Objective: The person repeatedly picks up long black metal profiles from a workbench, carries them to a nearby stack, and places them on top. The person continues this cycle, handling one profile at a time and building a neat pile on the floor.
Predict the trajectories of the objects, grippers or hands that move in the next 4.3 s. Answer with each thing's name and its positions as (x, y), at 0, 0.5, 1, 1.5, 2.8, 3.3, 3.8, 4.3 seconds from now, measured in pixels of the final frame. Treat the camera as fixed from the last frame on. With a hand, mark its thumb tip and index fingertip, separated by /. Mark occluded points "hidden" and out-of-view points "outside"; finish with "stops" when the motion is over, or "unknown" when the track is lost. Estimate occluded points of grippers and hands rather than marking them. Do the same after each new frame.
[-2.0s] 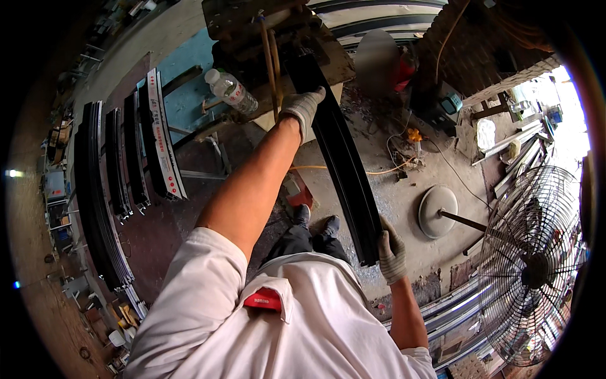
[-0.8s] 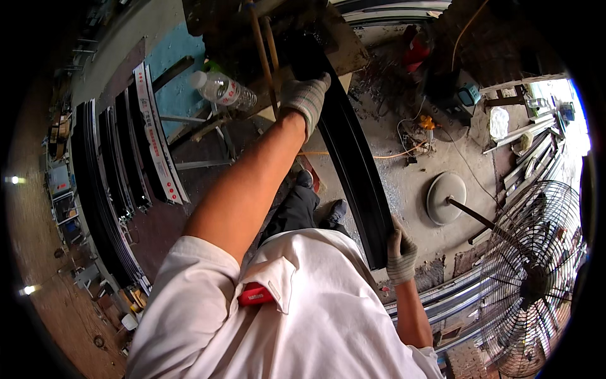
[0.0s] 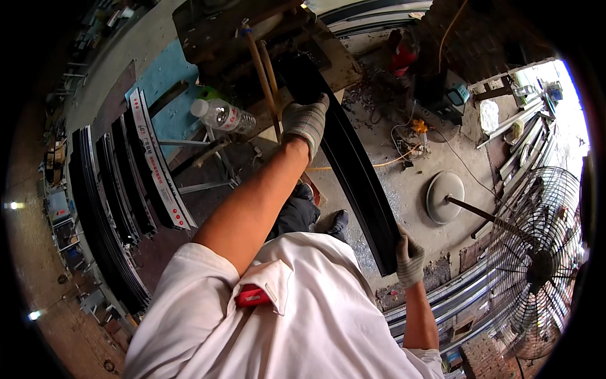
long black metal profile: (352, 166) (343, 152) (372, 198) (400, 248) (418, 240) (384, 174) (367, 164) (364, 160)
left hand: (328, 94)/(309, 107) (318, 99)/(303, 106) (363, 162)/(352, 169) (339, 231)/(332, 230) (407, 218)/(408, 211) (388, 172)/(380, 160) (343, 111)/(342, 125) (338, 99)/(332, 114)
right hand: (401, 235)/(398, 225) (383, 214)/(379, 207) (398, 254)/(392, 257) (405, 261)/(408, 269) (391, 278)/(395, 261) (405, 242)/(416, 226) (402, 238)/(406, 218) (409, 234)/(413, 215)

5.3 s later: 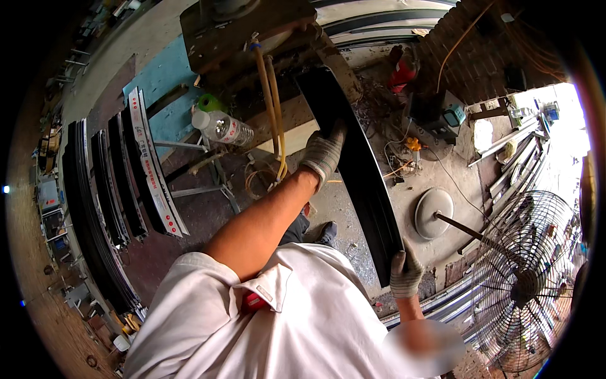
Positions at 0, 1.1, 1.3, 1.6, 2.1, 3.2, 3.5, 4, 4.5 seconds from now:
long black metal profile: (360, 171) (354, 164) (350, 161) (378, 199) (308, 175) (122, 176) (126, 174) (121, 181) (121, 181)
left hand: (343, 119)/(331, 137) (339, 121)/(329, 125) (347, 126)/(341, 127) (380, 194)/(375, 182) (359, 251)/(346, 224) (123, 190)/(126, 188) (128, 188)/(128, 189) (121, 198)/(115, 196) (138, 195)/(145, 193)
right hand: (401, 251)/(403, 238) (380, 230)/(382, 224) (380, 228)/(380, 225) (401, 262)/(401, 255) (385, 263)/(390, 252) (250, 228)/(252, 222) (231, 223)/(234, 217) (173, 205)/(189, 194) (173, 205)/(177, 205)

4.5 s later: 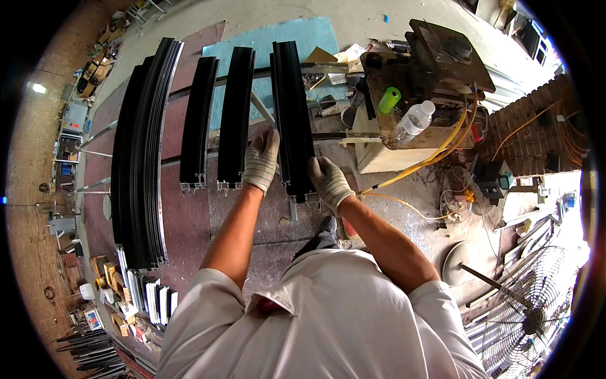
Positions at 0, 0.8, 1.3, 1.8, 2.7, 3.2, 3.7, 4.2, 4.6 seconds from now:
long black metal profile: (294, 116) (445, 248) (462, 230) (458, 215) (460, 210) (460, 206) (459, 203) (452, 201) (437, 193)
left hand: (280, 133)/(280, 137) (443, 218)/(430, 202) (467, 172)/(453, 169) (460, 140)/(439, 136) (455, 130)/(432, 126) (455, 131)/(433, 128) (424, 124)/(427, 124) (422, 125)/(424, 120) (445, 138)/(424, 135)
right hand: (310, 165)/(310, 168) (452, 297)/(453, 288) (460, 288)/(462, 277) (464, 273)/(466, 260) (473, 264)/(470, 253) (469, 264)/(465, 256) (466, 264)/(463, 258) (462, 261)/(459, 254) (444, 249)/(439, 246)

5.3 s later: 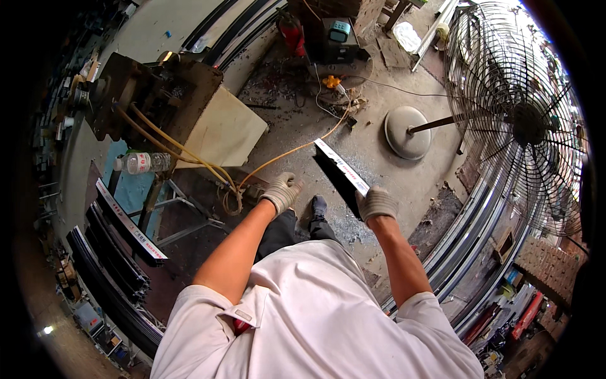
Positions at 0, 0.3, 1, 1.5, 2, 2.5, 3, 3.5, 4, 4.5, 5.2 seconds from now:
long black metal profile: (341, 175) (346, 173) (332, 173) (272, 136) (258, 140) (256, 134) (253, 130) (254, 129) (253, 132) (255, 132) (298, 147)
left hand: (301, 183)/(293, 176) (316, 197)/(311, 170) (314, 154)/(316, 149) (251, 133)/(256, 128) (212, 114)/(224, 120) (207, 103)/(219, 115) (205, 101)/(217, 118) (208, 104)/(219, 121) (208, 104)/(220, 120) (218, 109)/(225, 119) (273, 143)/(272, 137)
right hand: (358, 195)/(372, 197) (361, 195)/(375, 191) (303, 235)/(296, 207) (339, 180)/(343, 159) (318, 184)/(318, 165) (322, 170)/(320, 152) (321, 166)/(318, 152) (321, 167)/(320, 154) (321, 167)/(319, 156) (317, 169)/(315, 160) (372, 188)/(370, 180)

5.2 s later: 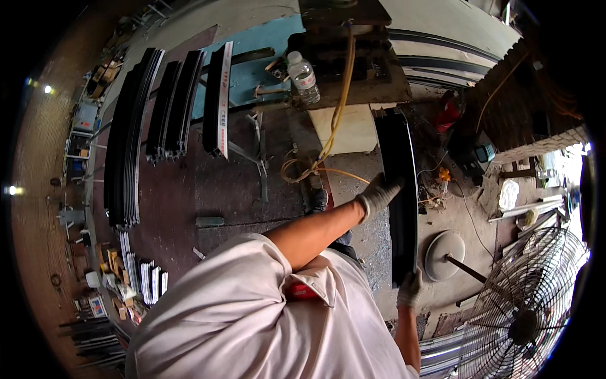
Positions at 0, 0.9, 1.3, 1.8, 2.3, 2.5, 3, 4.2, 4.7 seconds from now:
long black metal profile: (401, 197) (234, 100) (179, 100) (190, 102) (183, 101) stops
long black metal profile: (218, 99) (218, 99) (218, 99) (218, 99) (221, 97) (220, 96) (240, 128) (399, 273) (397, 271)
left hand: (403, 181)/(401, 174) (238, 118)/(237, 114) (174, 103)/(176, 105) (183, 102)/(183, 110) (172, 104)/(166, 102) (187, 112)/(181, 106) (231, 119)/(246, 121) (317, 208)/(314, 209) (323, 208)/(321, 210)
right hand: (411, 271)/(414, 264) (272, 173)/(278, 158) (258, 162)/(262, 157) (254, 154)/(260, 150) (240, 150)/(240, 139) (233, 136)/(242, 136) (292, 177)/(300, 166) (397, 285)/(397, 296) (397, 286)/(398, 299)

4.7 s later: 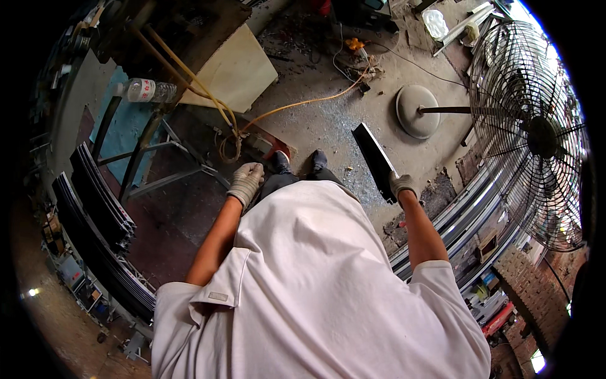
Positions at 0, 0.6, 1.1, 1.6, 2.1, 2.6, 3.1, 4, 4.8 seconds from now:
long black metal profile: (376, 161) (339, 106) (271, 87) (259, 85) (257, 79) (264, 82) (249, 72) (244, 72) (259, 83)
left hand: (262, 164)/(263, 167) (280, 119)/(285, 124) (229, 47)/(237, 57) (231, 48)/(228, 65) (225, 41)/(218, 60) (223, 40)/(218, 57) (225, 42)/(220, 54) (228, 43)/(225, 51) (220, 47)/(213, 67)
right hand: (391, 172)/(403, 182) (390, 162)/(388, 159) (348, 138)/(345, 132) (343, 140)/(336, 128) (338, 127)/(332, 118) (340, 122)/(333, 118) (340, 125)/(336, 119) (340, 125)/(338, 120) (327, 123)/(323, 124)

